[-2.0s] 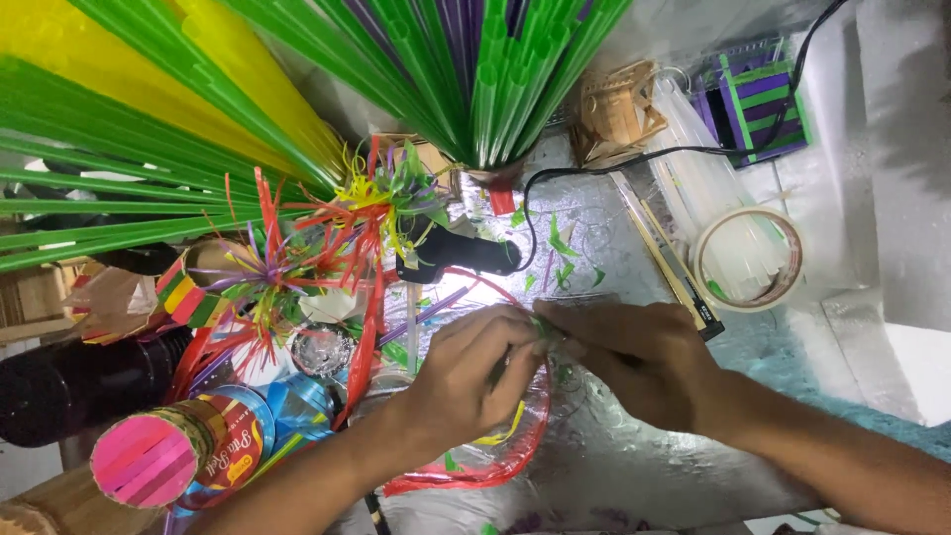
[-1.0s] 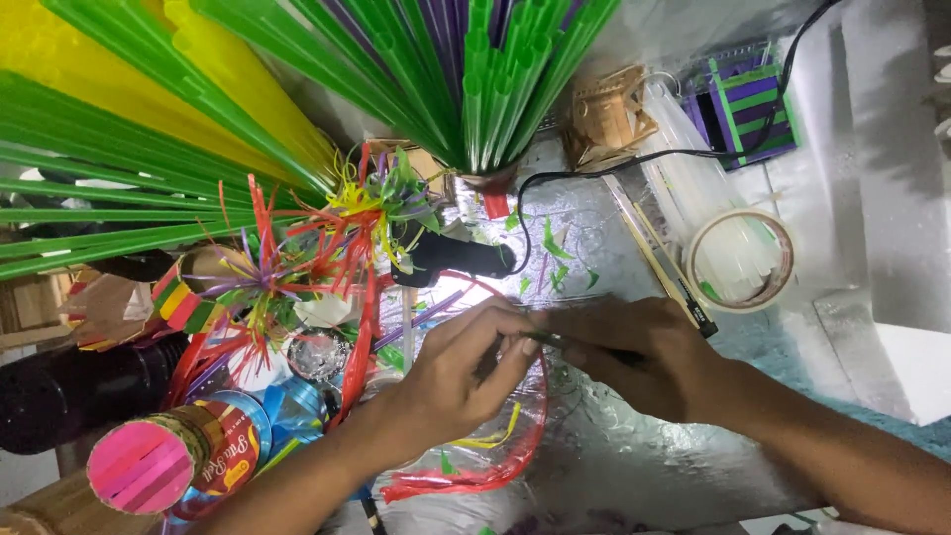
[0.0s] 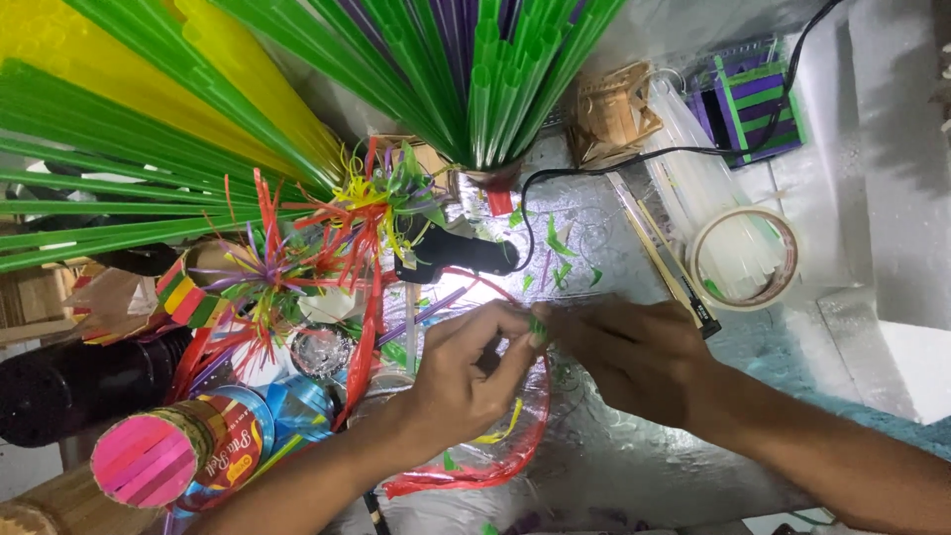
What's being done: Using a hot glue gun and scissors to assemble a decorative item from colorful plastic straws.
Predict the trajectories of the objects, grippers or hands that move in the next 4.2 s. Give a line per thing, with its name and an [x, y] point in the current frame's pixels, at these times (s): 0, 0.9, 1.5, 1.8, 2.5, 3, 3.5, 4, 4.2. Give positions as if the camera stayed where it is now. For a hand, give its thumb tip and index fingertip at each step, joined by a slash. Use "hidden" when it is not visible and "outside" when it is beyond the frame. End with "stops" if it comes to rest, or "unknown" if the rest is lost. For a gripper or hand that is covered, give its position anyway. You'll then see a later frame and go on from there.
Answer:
small green straw piece: [538, 328] [533, 337] [538, 345] [537, 336] [546, 346] [542, 325] [546, 341] [540, 314] [544, 313]
left hand: [532, 336]/[534, 341] [525, 332]/[542, 326] [516, 331]/[539, 325] [533, 339]/[534, 345] [529, 339]/[540, 330] [539, 338]/[534, 343] [532, 335]/[543, 332] [531, 317]/[533, 319] [526, 317]/[533, 306]
right hand: [570, 336]/[544, 324] [577, 321]/[540, 323] [568, 345]/[546, 332] [586, 322]/[546, 323] [564, 351]/[541, 324] [567, 328]/[549, 309] [568, 345]/[551, 331] [572, 327]/[549, 308] [573, 330]/[551, 307]

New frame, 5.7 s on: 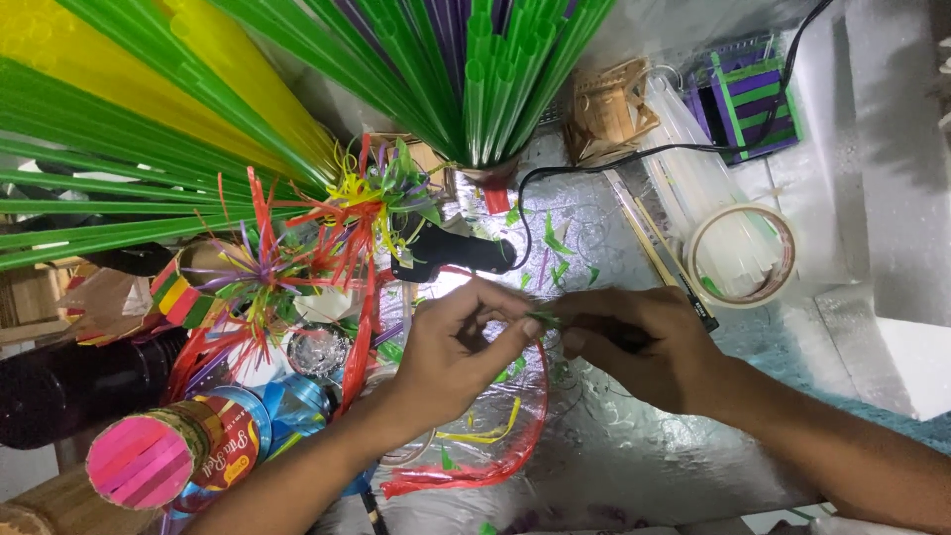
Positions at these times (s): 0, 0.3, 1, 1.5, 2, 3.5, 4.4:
small green straw piece: [541, 317] [533, 328] [530, 306] [533, 328] [534, 326] [535, 323] [522, 322]
black scissors: [602, 328] [602, 333] [607, 341] [600, 345] [596, 354] [593, 344] [593, 352]
left hand: [527, 326]/[526, 312] [537, 336]/[527, 337] [522, 319]/[514, 312] [529, 330]/[527, 326] [523, 328]/[524, 317] [514, 323]/[512, 314] [509, 323]/[515, 318]
right hand: [568, 332]/[549, 307] [560, 332]/[537, 330] [580, 357]/[576, 275] [564, 336]/[545, 338] [556, 337]/[529, 316] [554, 343]/[534, 291] [552, 328]/[525, 325]

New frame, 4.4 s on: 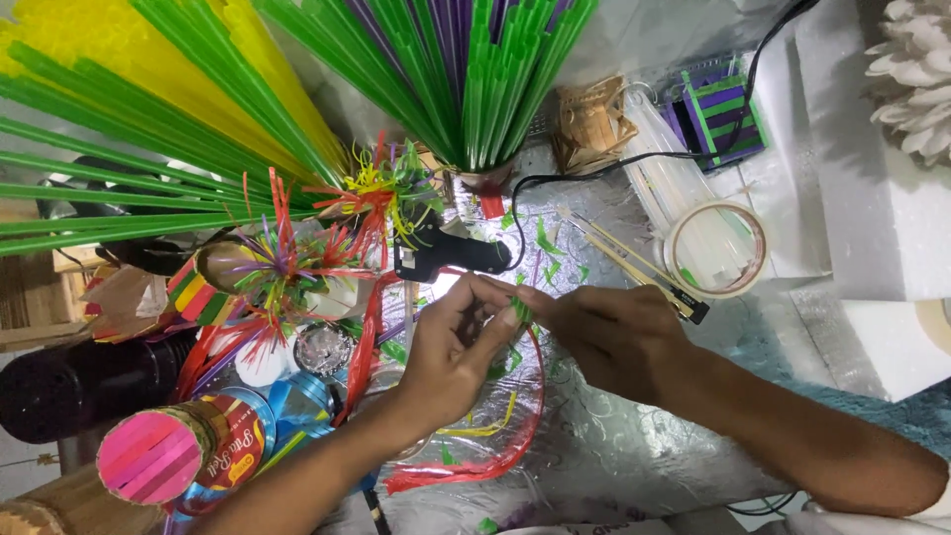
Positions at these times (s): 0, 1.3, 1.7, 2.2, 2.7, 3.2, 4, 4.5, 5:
small green straw piece: [520, 311] [527, 324] [517, 322] [539, 319] stops
left hand: [507, 313]/[513, 309] [513, 311]/[529, 308] [512, 313]/[517, 318] [523, 322]/[525, 327] [529, 331]/[525, 338] [530, 311]/[535, 306] [525, 319]/[524, 326] [522, 313]/[529, 317] [528, 325]/[530, 328]
right hand: [547, 314]/[523, 311] [545, 325]/[532, 310] [554, 316]/[525, 319] [550, 328]/[531, 299] [552, 315]/[528, 310] [549, 328]/[536, 311] [561, 308]/[522, 295] [558, 329]/[546, 275] [552, 310]/[533, 305]

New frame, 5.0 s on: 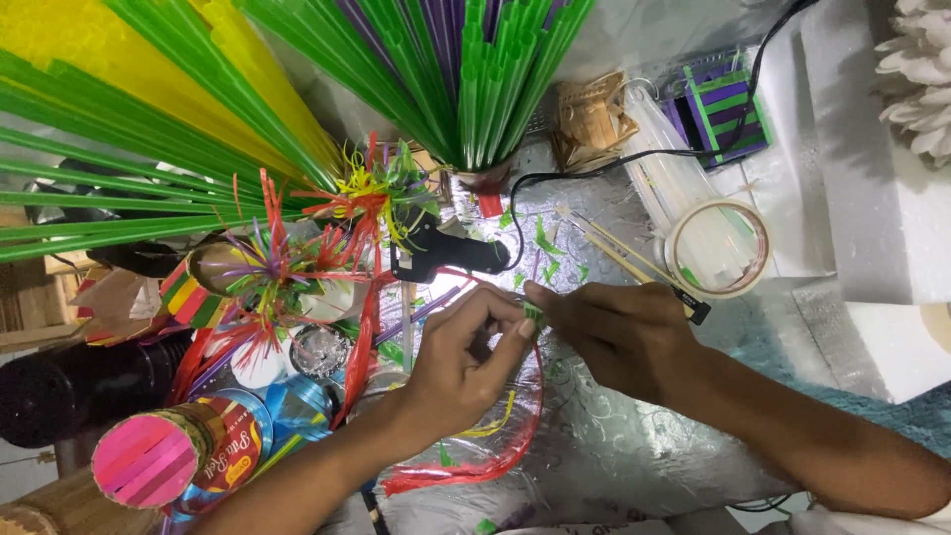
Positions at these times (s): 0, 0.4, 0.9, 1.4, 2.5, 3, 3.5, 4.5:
small green straw piece: [533, 315] [508, 284] [489, 268] [545, 323] [477, 277] [528, 246] [506, 266] [520, 280]
black scissors: [590, 339] [598, 334] [590, 323] [596, 294] [557, 329] [579, 306] [568, 322] [558, 341]
left hand: [525, 327]/[527, 330] [502, 299]/[503, 296] [481, 285]/[487, 280] [540, 335]/[541, 336] [470, 287]/[464, 270] [516, 259]/[514, 245] [494, 274]/[488, 254] [514, 283]/[502, 271]
right hand: [550, 312]/[530, 307] [579, 331]/[586, 318] [565, 312]/[564, 309] [554, 329]/[562, 328] [560, 403]/[545, 298] [573, 390]/[577, 286] [576, 417]/[560, 306] [572, 422]/[536, 316]

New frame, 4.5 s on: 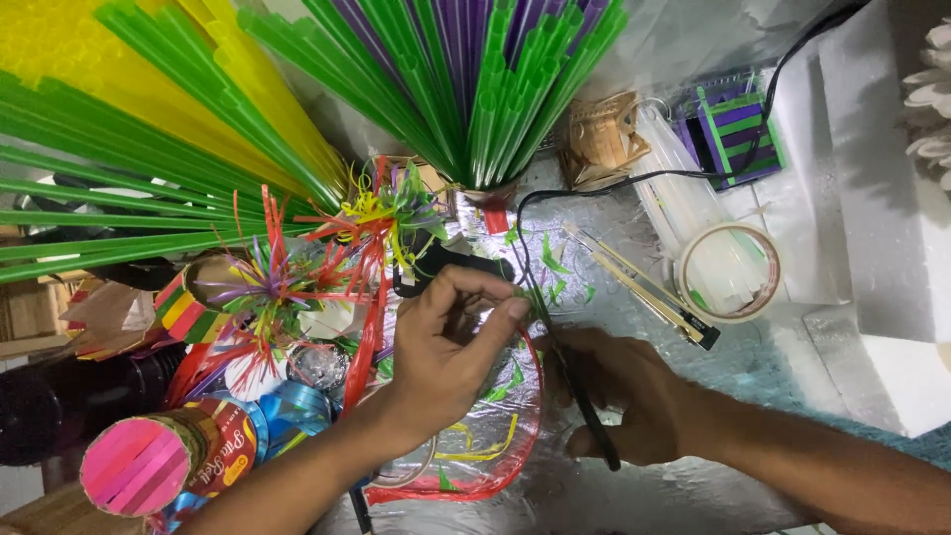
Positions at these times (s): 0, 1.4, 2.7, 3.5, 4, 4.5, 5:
right hand: [578, 454]/[542, 339] [570, 447]/[548, 335] [564, 447]/[543, 333] [561, 447]/[545, 334] stops

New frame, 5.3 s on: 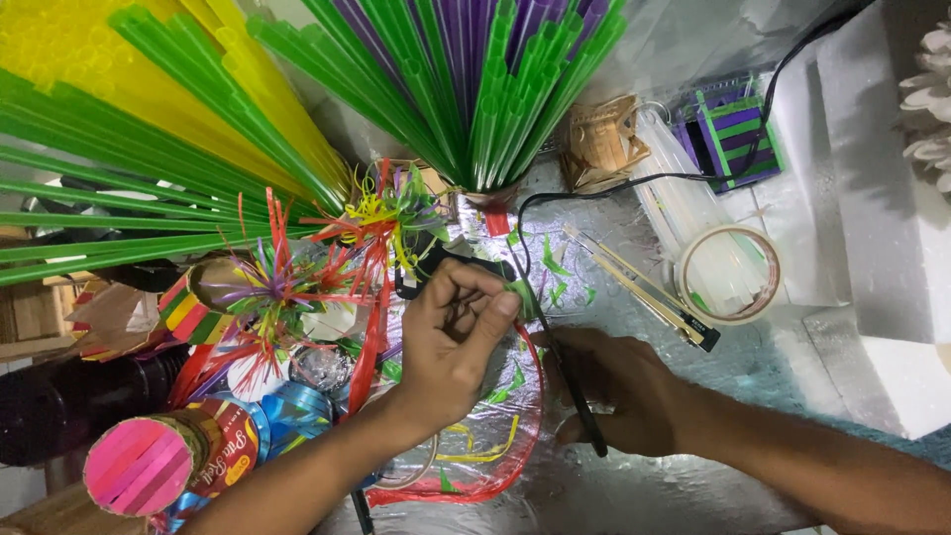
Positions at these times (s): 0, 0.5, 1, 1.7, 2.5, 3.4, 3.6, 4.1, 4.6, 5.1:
left hand: [509, 301]/[498, 297] [514, 303]/[503, 301] [519, 307]/[505, 308] [517, 302]/[512, 296] [517, 299]/[509, 298] [521, 303]/[513, 301] [519, 302]/[511, 301] [527, 308]/[516, 306] stops
right hand: [553, 445]/[543, 330] [552, 445]/[543, 330] [561, 444]/[549, 330] [564, 439]/[552, 328] [562, 429]/[548, 338] [562, 427]/[554, 329] [562, 429]/[556, 331] [570, 436]/[558, 326] stops

